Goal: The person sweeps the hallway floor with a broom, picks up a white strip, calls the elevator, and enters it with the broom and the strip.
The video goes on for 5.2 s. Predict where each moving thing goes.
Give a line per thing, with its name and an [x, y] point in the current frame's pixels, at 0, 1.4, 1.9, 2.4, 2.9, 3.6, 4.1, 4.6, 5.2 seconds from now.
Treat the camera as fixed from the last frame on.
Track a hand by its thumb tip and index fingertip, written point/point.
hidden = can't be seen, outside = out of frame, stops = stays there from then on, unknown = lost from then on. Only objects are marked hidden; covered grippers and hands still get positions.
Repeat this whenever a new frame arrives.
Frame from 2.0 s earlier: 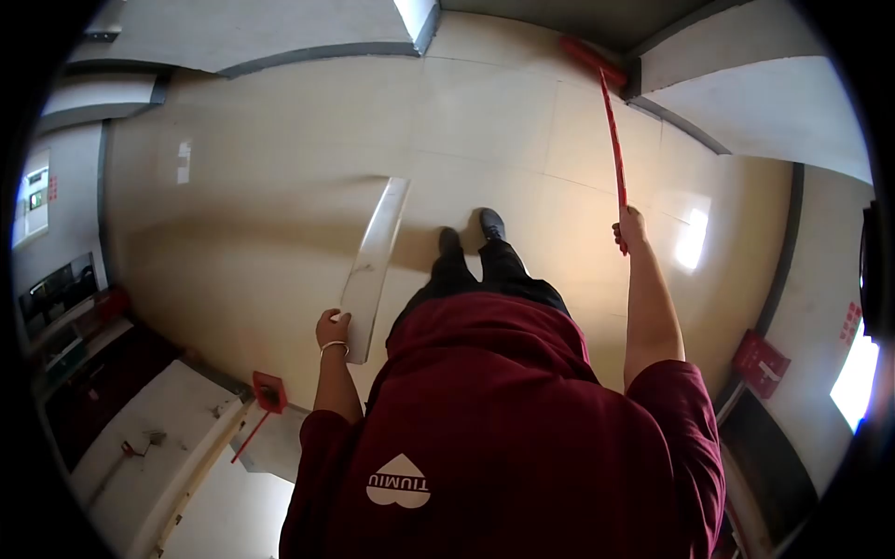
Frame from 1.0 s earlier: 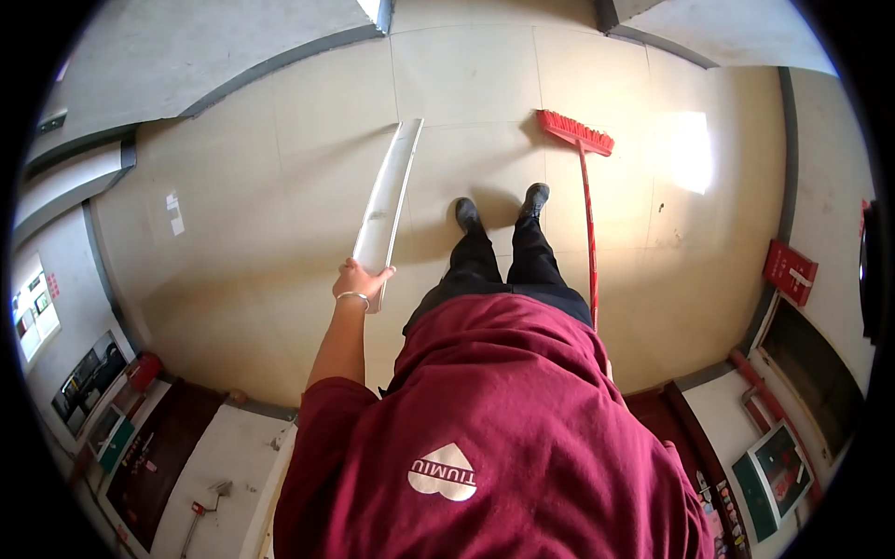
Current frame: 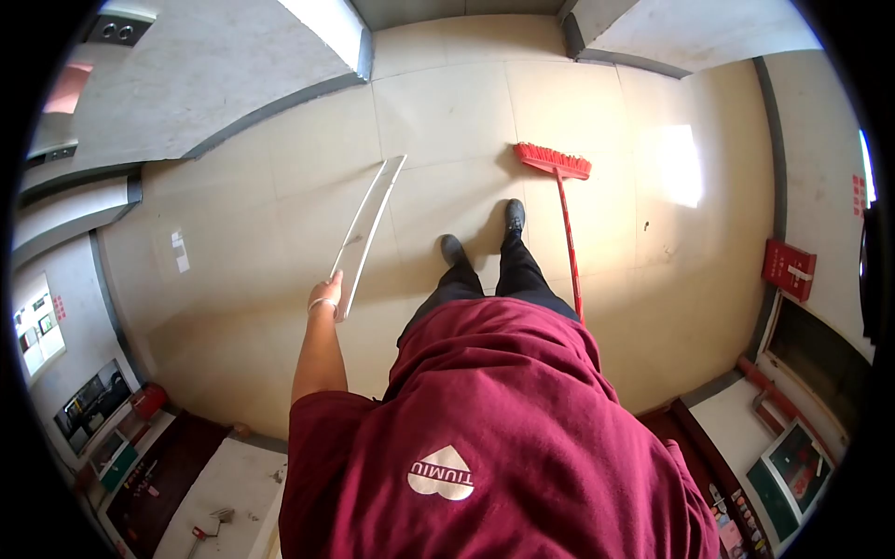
red broom: [565, 212] [637, 200] [550, 79] [593, 192] [584, 178] [478, 180] [631, 262] [573, 263] [700, 335]
long white strip: [366, 235] [397, 209] [388, 219] [396, 213] [370, 223] [355, 287] [362, 286] [401, 307] [479, 324]
left hand: [337, 277]/[332, 286] [372, 280]/[362, 285] [368, 278]/[357, 285] [363, 282]/[354, 286] [352, 284]/[348, 288] [333, 353]/[332, 354] [332, 352]/[331, 352] [373, 358]/[369, 369] [453, 368]/[440, 374]
right hand: [572, 368]/[570, 368] [666, 344]/[664, 354] [620, 219]/[620, 224] [665, 330]/[663, 339] [667, 345]/[668, 356] [593, 288]/[590, 272] [692, 394]/[694, 388] [645, 342]/[644, 338] [736, 407]/[738, 409]

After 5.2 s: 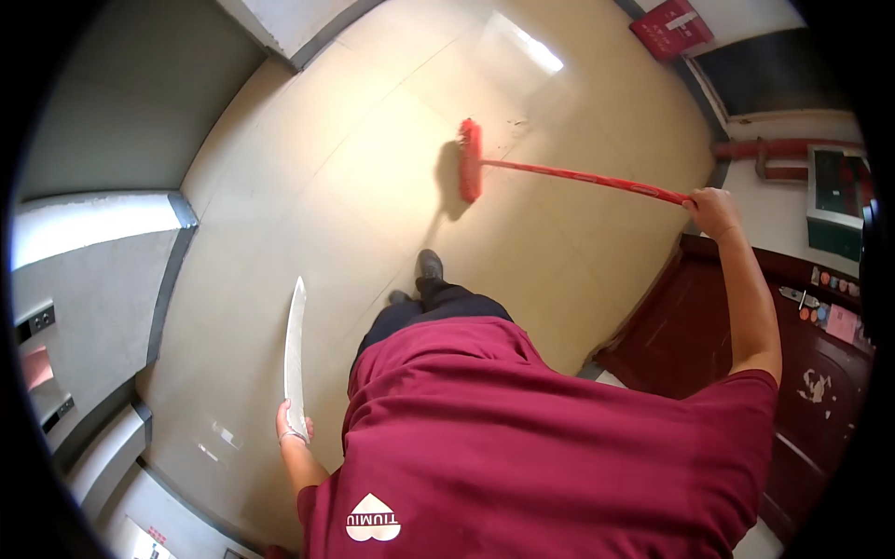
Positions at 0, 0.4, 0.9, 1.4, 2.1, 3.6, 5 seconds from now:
red broom: [538, 169] [415, 268] [427, 317] [606, 185] [508, 134] [652, 163] [335, 284]
long white strip: [294, 349] [307, 370] [347, 441] [419, 415] [413, 370] [419, 350] [394, 433]
left hand: [286, 399]/[298, 408] [301, 419]/[315, 428] [363, 477]/[374, 479] [436, 452]/[444, 448] [435, 424]/[441, 425] [429, 403]/[428, 412] [431, 443]/[435, 447]
right hand: [688, 202]/[697, 203] [587, 289]/[594, 286] [525, 286]/[533, 278] [714, 172]/[721, 168] [595, 191]/[592, 188] [665, 226]/[658, 226] [469, 236]/[470, 224]

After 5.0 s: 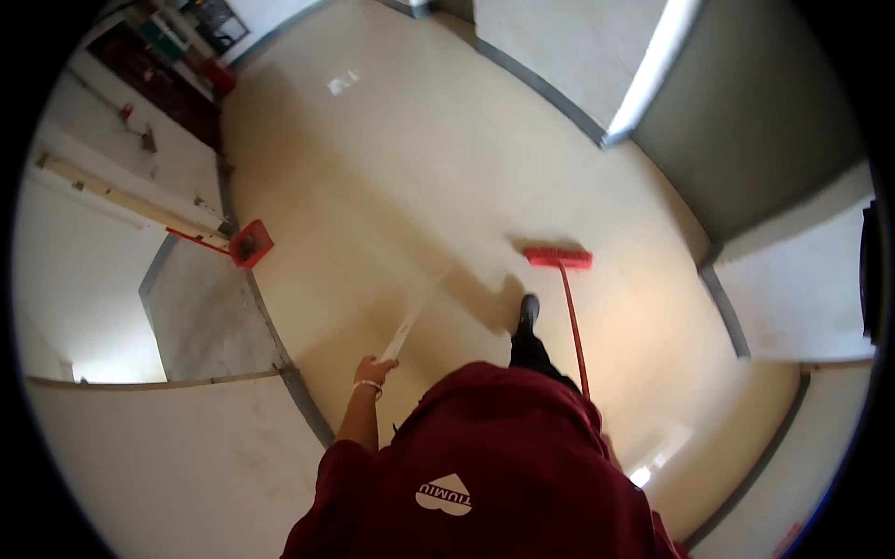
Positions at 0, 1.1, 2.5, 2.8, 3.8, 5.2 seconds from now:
red broom: [569, 300] [469, 215] [470, 120] [495, 87] [455, 16] outside
long white strip: [410, 320] [347, 258] [349, 167] [369, 135] [367, 82] [370, 29]
left hand: [396, 362]/[375, 358] [349, 288]/[349, 308] [322, 205]/[305, 209] [347, 162]/[330, 169] [355, 93]/[347, 107] [356, 30]/[353, 36]
right hand: [598, 425]/[602, 425] [585, 295]/[595, 308] [504, 205]/[510, 224] [524, 164]/[528, 179] [480, 28]/[481, 32] outside

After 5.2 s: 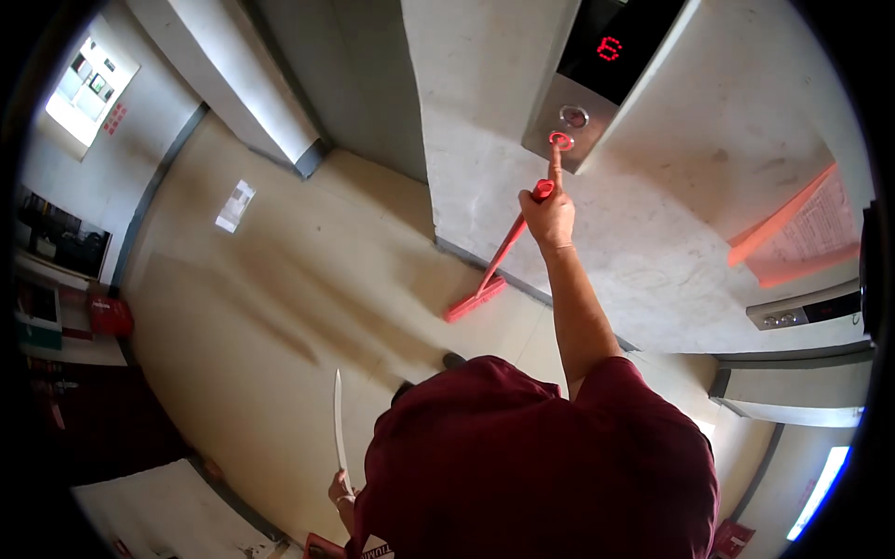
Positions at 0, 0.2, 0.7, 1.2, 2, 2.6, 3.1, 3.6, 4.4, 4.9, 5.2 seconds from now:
red broom: [502, 249] [463, 274] [410, 308] [384, 289] [325, 271] [411, 287] [354, 229] [383, 210] [267, 174] [321, 221] [226, 202]
long white strip: [338, 426] [321, 408] [289, 419] [291, 402] [294, 393] [298, 397] [292, 363] [295, 346] [270, 345] [260, 345] [242, 335]
left hand: [339, 469]/[343, 476] [324, 454]/[328, 458] [303, 445]/[289, 454] [305, 439]/[291, 448] [307, 431]/[295, 441] [310, 433]/[296, 440] [294, 395]/[288, 411] [297, 373]/[296, 393] [268, 371]/[266, 395] [259, 378]/[255, 396] [237, 355]/[234, 375]
right hand: [531, 196]/[565, 152] [505, 217]/[501, 211] [472, 257]/[462, 250] [476, 295]/[470, 291] [389, 302]/[408, 308] [525, 369]/[540, 377] [423, 289]/[428, 291] [488, 256]/[504, 260] [325, 173]/[335, 174] [404, 214]/[428, 217] [266, 199]/[280, 200]

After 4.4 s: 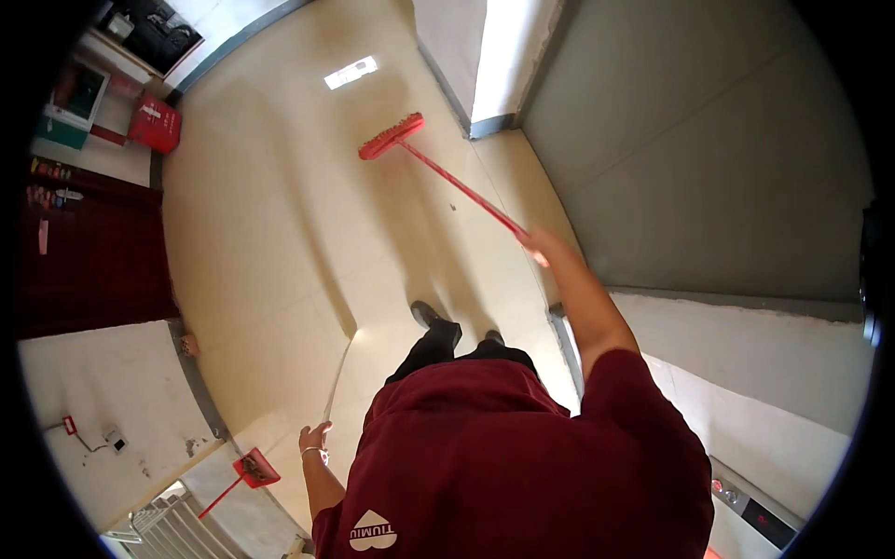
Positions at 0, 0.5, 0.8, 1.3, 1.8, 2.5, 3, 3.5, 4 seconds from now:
red broom: [436, 169] [462, 259] [354, 161] [454, 203] [337, 106] [337, 207] [344, 182] [332, 146] [341, 111]
long white strip: [337, 380] [323, 368] [309, 364] [319, 356] [336, 368] [328, 376] [316, 379] [304, 361] [289, 309]
left hand: [329, 425]/[312, 429] [314, 418]/[296, 417] [301, 401]/[283, 400] [319, 408]/[302, 413] [338, 419]/[319, 430] [343, 424]/[323, 433] [344, 423]/[321, 433] [327, 408]/[307, 421] [298, 352]/[288, 378]
right hand: [515, 236]/[527, 249] [564, 359]/[579, 374] [419, 208]/[436, 221] [561, 304]/[576, 316] [394, 128]/[415, 140] [421, 221]/[438, 231] [454, 212]/[476, 224] [397, 166]/[416, 176] [444, 126]/[467, 134]

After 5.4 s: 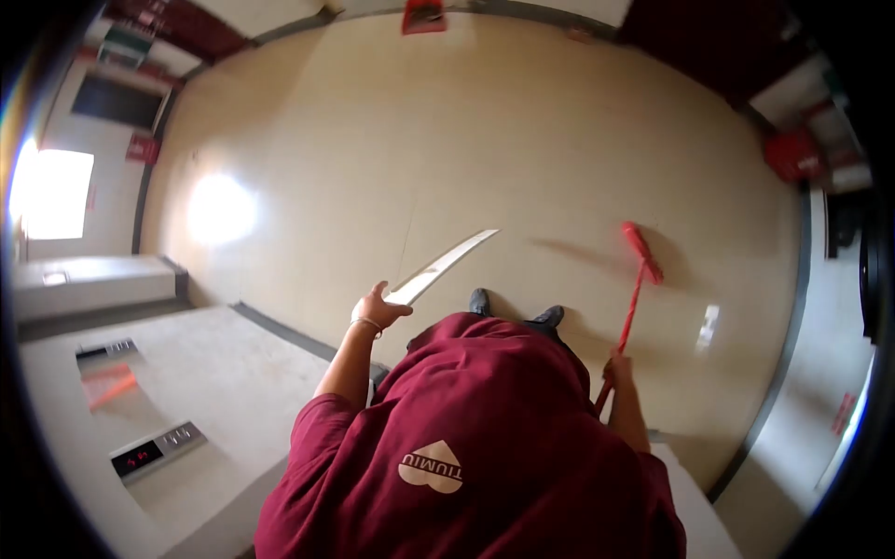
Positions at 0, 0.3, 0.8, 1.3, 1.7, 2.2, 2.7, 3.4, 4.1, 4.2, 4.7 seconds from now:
red broom: [633, 303] [596, 175] [400, 67] [550, 142] [571, 194] [407, 328] [436, 482] [419, 530] outside [450, 558] outside
long white strip: [436, 268] [416, 267] [435, 280] [487, 368] [496, 412] [509, 463] [554, 473] [528, 496] [480, 555] [489, 552] outside
left hand: [408, 311]/[383, 282] [411, 317]/[380, 307] [461, 325]/[430, 348] [514, 411]/[503, 433] [527, 439]/[520, 455] [541, 468]/[551, 472] [583, 466]/[599, 472] [543, 495]/[569, 492] [477, 556]/[501, 552] [485, 552]/[510, 547] outside/[503, 553]
right hand: [612, 347]/[610, 360] [627, 259]/[633, 272] [467, 74]/[471, 75] [682, 161]/[691, 167] [733, 125]/[750, 123] [442, 204]/[449, 180] [418, 424]/[421, 415] [394, 494]/[390, 488] [392, 545]/[391, 542] [397, 545]/[398, 541] outside

